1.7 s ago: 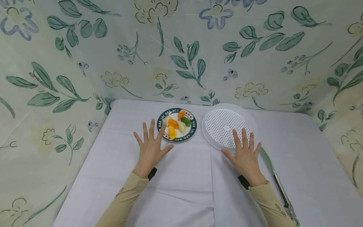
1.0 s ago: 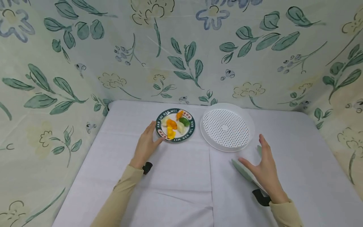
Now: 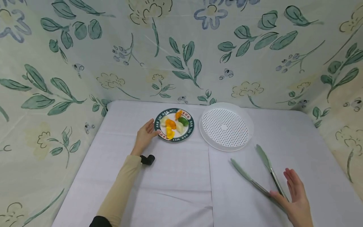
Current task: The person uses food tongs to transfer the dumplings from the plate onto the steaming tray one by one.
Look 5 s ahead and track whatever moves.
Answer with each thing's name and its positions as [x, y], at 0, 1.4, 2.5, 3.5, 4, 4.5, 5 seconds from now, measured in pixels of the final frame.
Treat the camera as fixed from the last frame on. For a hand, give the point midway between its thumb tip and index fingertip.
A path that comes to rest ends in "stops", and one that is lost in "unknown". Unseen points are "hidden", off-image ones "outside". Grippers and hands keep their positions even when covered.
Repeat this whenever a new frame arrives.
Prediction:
green-tipped metal food tongs: [262, 177] [263, 176] [262, 171] [207, 147] [188, 144] [182, 141] [183, 141]
right hand: [285, 181] [276, 184] [276, 177] [219, 154] [201, 149] [195, 147] [194, 147]

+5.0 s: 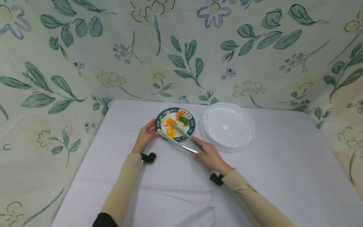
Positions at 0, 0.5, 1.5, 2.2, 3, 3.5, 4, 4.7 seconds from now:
green-tipped metal food tongs: [185, 141] [183, 142] [187, 140] [192, 134] [221, 125] [229, 124] [233, 123] [233, 123]
yellow dumpling: [171, 132] [169, 133] [171, 134] [175, 127] [202, 115] [212, 114] [219, 115] [222, 116]
right hand: [195, 147] [194, 147] [199, 145] [205, 140] [233, 131] [242, 130] [246, 129] [246, 129]

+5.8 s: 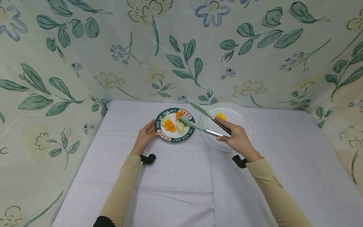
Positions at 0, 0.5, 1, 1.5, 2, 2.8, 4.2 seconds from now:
green-tipped metal food tongs: [208, 124] [190, 131] [185, 134] [183, 135] [182, 134] [185, 133] [224, 131]
orange dumpling: [170, 126] [170, 126] [170, 126] [170, 126] [170, 126] [169, 125] [206, 120]
right hand: [220, 129] [201, 136] [195, 138] [193, 139] [192, 136] [195, 137] [238, 138]

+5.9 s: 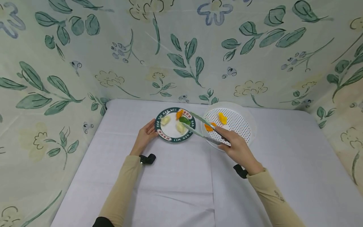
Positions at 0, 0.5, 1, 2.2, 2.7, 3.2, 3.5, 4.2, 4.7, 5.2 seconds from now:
green-tipped metal food tongs: [208, 132] [197, 136] [196, 139] [191, 137] [193, 135] [204, 129] [215, 127] [233, 126] [230, 124] [229, 124]
pale cream dumpling: [180, 127] [180, 127] [180, 127] [178, 129] [177, 127] [187, 121] [195, 118] [217, 115] [215, 115] [214, 118]
right hand: [221, 138] [208, 142] [205, 145] [201, 143] [205, 141] [217, 135] [226, 134] [245, 132] [242, 130] [240, 130]

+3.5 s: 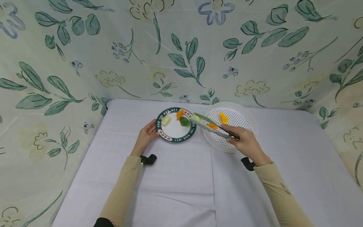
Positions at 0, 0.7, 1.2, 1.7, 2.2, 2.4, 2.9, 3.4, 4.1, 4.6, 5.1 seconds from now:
green-tipped metal food tongs: [216, 127] [235, 126] [231, 124] [230, 124] [220, 124] [214, 126] [193, 132] [184, 132] [181, 131] stops
pale cream dumpling: [196, 118] [218, 116] [216, 116] stops
right hand: [227, 134] [247, 133] [243, 131] [241, 130] [232, 130] [224, 132] [202, 137] [193, 136] [190, 136] stops

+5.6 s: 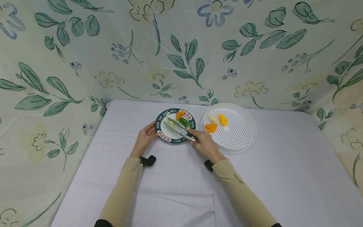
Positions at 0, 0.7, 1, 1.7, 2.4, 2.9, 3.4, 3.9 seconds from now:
green-tipped metal food tongs: [183, 131] [200, 127] [214, 125] [237, 131] [240, 133] [235, 133] [211, 133] [199, 131]
pale cream dumpling: [171, 124] [185, 115] [197, 114] [223, 119] [226, 129] stops
right hand: [192, 136] [211, 133] [223, 132] [248, 137] [252, 141] [245, 139] [223, 138] [210, 136]

